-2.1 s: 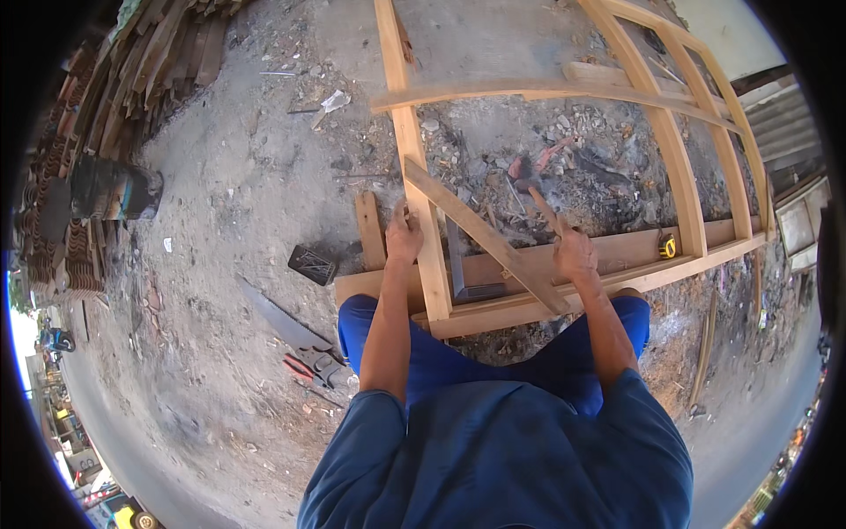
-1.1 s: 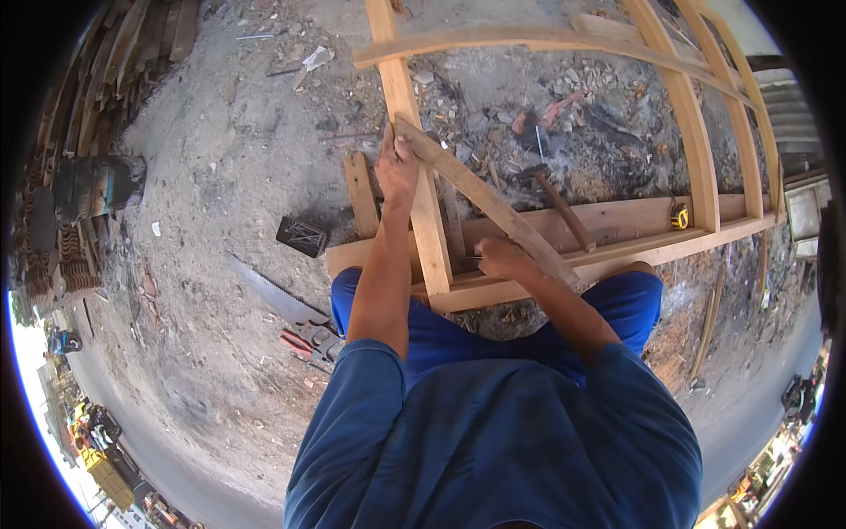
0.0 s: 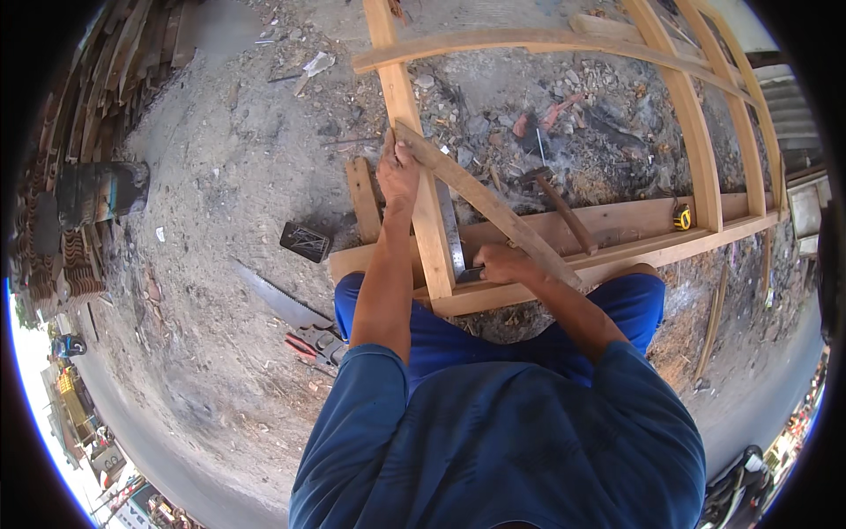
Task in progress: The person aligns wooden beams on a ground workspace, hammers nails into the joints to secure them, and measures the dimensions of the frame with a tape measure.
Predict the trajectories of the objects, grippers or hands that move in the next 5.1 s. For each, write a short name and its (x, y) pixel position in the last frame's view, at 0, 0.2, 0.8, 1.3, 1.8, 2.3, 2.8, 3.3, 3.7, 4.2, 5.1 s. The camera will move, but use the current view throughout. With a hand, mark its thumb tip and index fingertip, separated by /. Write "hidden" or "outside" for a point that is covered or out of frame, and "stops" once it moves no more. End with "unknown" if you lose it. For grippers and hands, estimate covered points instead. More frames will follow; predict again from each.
hammer with wooden handle: (563, 210) (563, 210) (563, 210) (563, 210) (563, 210) (563, 210) (563, 210) (563, 210) (556, 197) (481, 152) (452, 167)
right hand: (483, 278)/(477, 266) (482, 279)/(477, 267) (482, 278)/(477, 266) (482, 278)/(477, 267) (484, 285)/(479, 276) (481, 287)/(474, 276) (480, 285)/(475, 275) (477, 269)/(475, 257) (560, 211)/(567, 201) (500, 193)/(508, 155) (471, 185)/(460, 143)

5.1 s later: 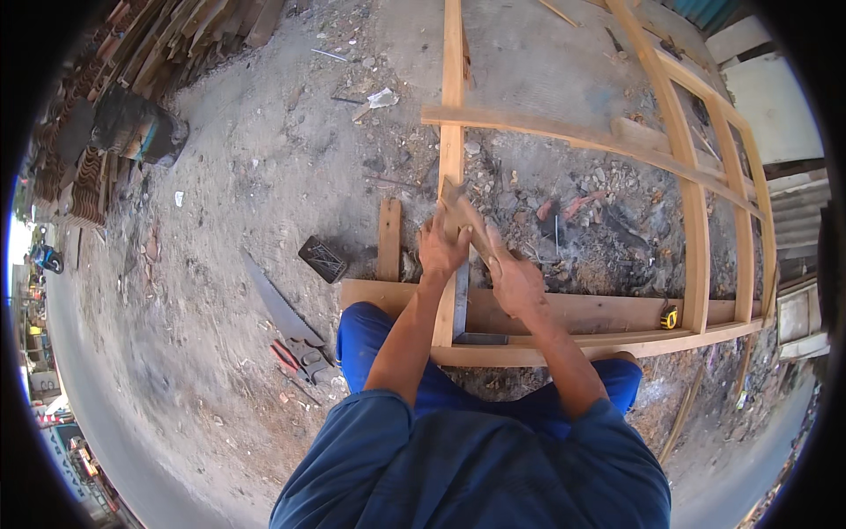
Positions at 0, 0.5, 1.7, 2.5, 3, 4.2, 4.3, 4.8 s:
hammer with wooden handle: (486, 234) (534, 231) (485, 205) (627, 298) (582, 318) (572, 324) (570, 323) (564, 326)
left hand: (467, 232)/(438, 203) (468, 233)/(439, 206) (441, 234)/(433, 203) (527, 305)/(530, 289) (539, 308)/(524, 303) (320, 262)/(315, 257) (318, 263)/(314, 260) (305, 259)/(303, 262)
right hand: (496, 254)/(497, 216) (502, 261)/(514, 222) (494, 256)/(502, 217) (612, 320)/(613, 310) (560, 337)/(572, 338) (556, 345)/(571, 342) stops

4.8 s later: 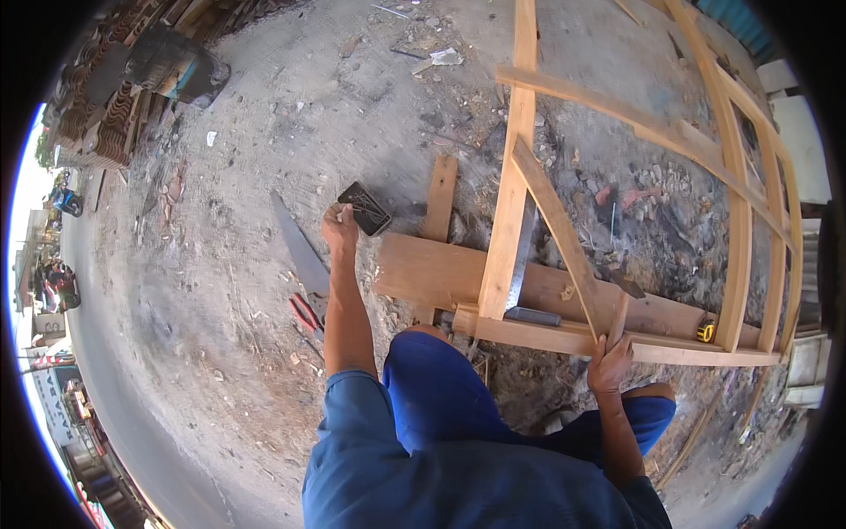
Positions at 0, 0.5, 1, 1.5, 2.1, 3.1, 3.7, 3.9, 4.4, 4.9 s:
hammer with wooden handle: (619, 319) (613, 305) (616, 298) (630, 276) (589, 185) (596, 201) (603, 236) (608, 231) (616, 216) (561, 174)
small metal nail: (349, 210) (498, 242) (499, 149) (502, 149) (508, 157) (516, 150) (506, 140) (509, 144) (519, 154) (520, 152)
left hand: (354, 205)/(351, 208) (498, 235)/(494, 227) (497, 158)/(500, 152) (498, 156)/(496, 153) (510, 161)/(507, 160) (513, 155)/(512, 154) (509, 139)/(507, 136) (518, 146)/(515, 143) (520, 154)/(518, 150) (520, 155)/(518, 151)
right hand: (604, 338)/(618, 337) (600, 329)/(612, 330) (598, 325)/(611, 323) (608, 305)/(625, 292) (595, 235)/(607, 195) (595, 246)/(614, 210) (601, 285)/(613, 250) (606, 278)/(618, 244) (610, 262)/(625, 228) (571, 218)/(580, 175)

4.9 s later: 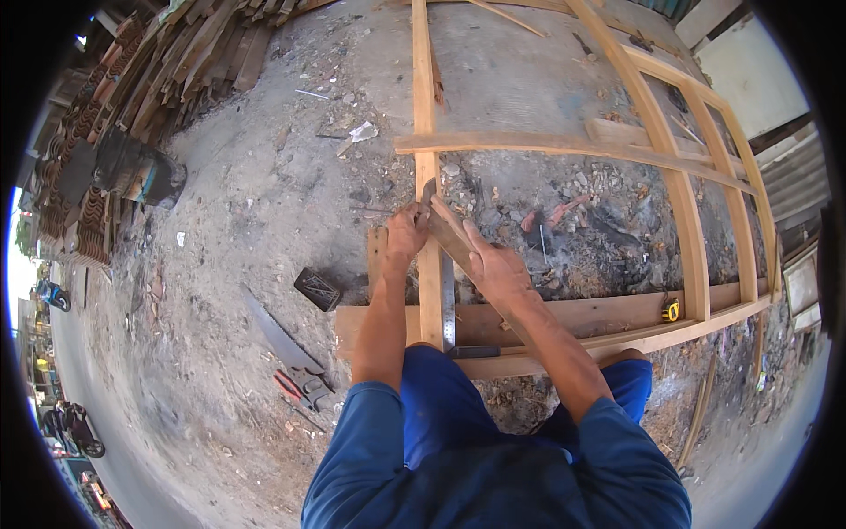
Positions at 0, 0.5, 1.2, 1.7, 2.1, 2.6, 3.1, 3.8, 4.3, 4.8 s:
hammer with wooden handle: (455, 225) (484, 229) (476, 212) (543, 225) (497, 238) (458, 215) (482, 222) (466, 237) stops
left hand: (424, 214)/(423, 211) (429, 214)/(428, 212) (414, 232)/(403, 213) (425, 237)/(415, 212) (430, 238)/(417, 212) (428, 238)/(413, 212) (428, 239)/(414, 214) (440, 240)/(423, 211) (325, 288)/(325, 282) (323, 296)/(323, 293)
right hand: (474, 261)/(472, 220) (492, 275)/(503, 234) (488, 269)/(502, 223) (494, 254)/(517, 210) (483, 260)/(490, 225) (484, 256)/(489, 223) (488, 253)/(496, 233) (488, 277)/(500, 263) (484, 283)/(499, 266) (486, 284)/(501, 266)

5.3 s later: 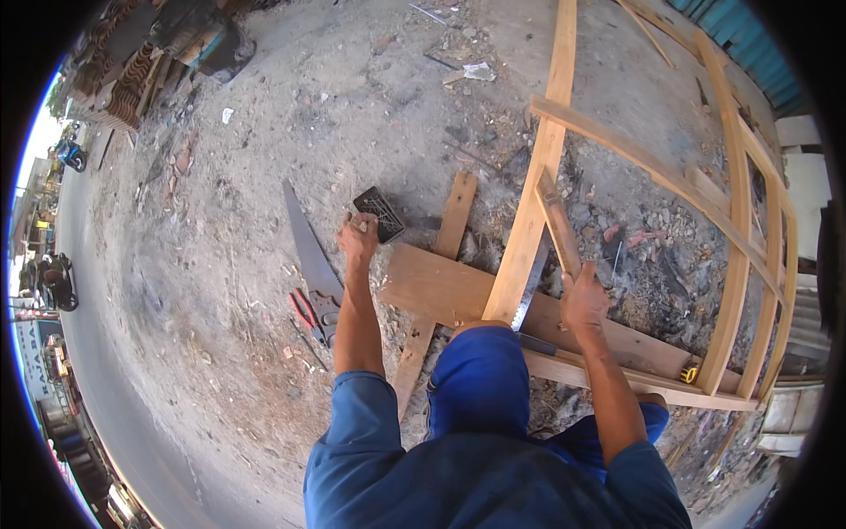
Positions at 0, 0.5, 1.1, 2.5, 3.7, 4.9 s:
hammer with wooden handle: (562, 227) (553, 227) (616, 286) (604, 404) (629, 404) (599, 403)
small metal nail: (364, 221) (350, 216) (525, 295) (577, 401) (568, 355) (570, 354)
left hand: (376, 221)/(373, 217) (356, 215)/(357, 217) (540, 288)/(537, 286) (579, 406)/(578, 395) (571, 361)/(569, 356) (569, 363)/(567, 358)
right hand: (567, 279)/(586, 271) (558, 275)/(577, 268) (603, 327)/(619, 318) (586, 414)/(584, 414) (614, 432)/(628, 412) (595, 427)/(612, 407)

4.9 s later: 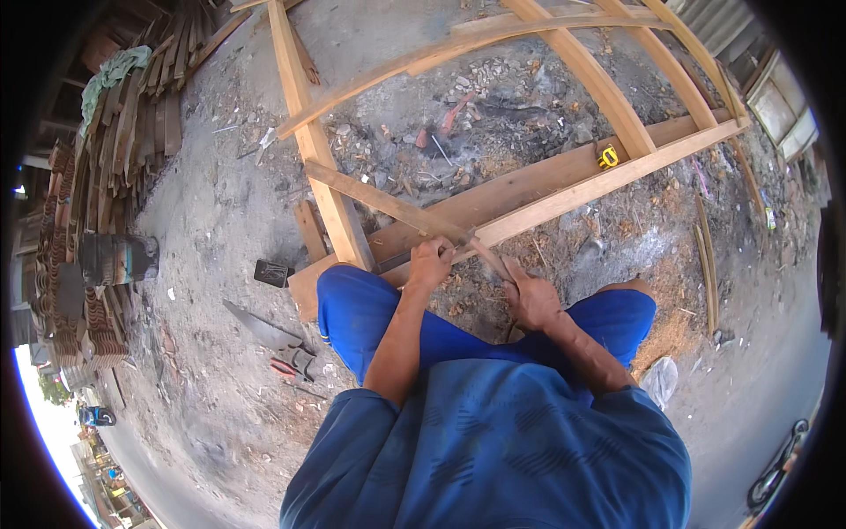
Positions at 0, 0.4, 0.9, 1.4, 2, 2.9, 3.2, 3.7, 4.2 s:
hammer with wooden handle: (490, 259) (513, 238) (519, 231) (500, 233) (483, 254) (491, 211) (485, 239) (485, 257) (478, 232)
left hand: (451, 254)/(449, 252) (449, 249)/(447, 245) (451, 240)/(449, 237) (455, 245)/(455, 241) (457, 246)/(455, 242) (452, 243)/(443, 233) (457, 249)/(460, 243) (453, 249)/(460, 242) (432, 224)/(413, 231)
right hand: (511, 281)/(511, 252) (517, 272)/(520, 243) (523, 268)/(524, 236) (515, 270)/(518, 229) (506, 280)/(501, 244) (506, 256)/(510, 208) (510, 275)/(503, 231) (511, 282)/(501, 244) (508, 272)/(500, 229)

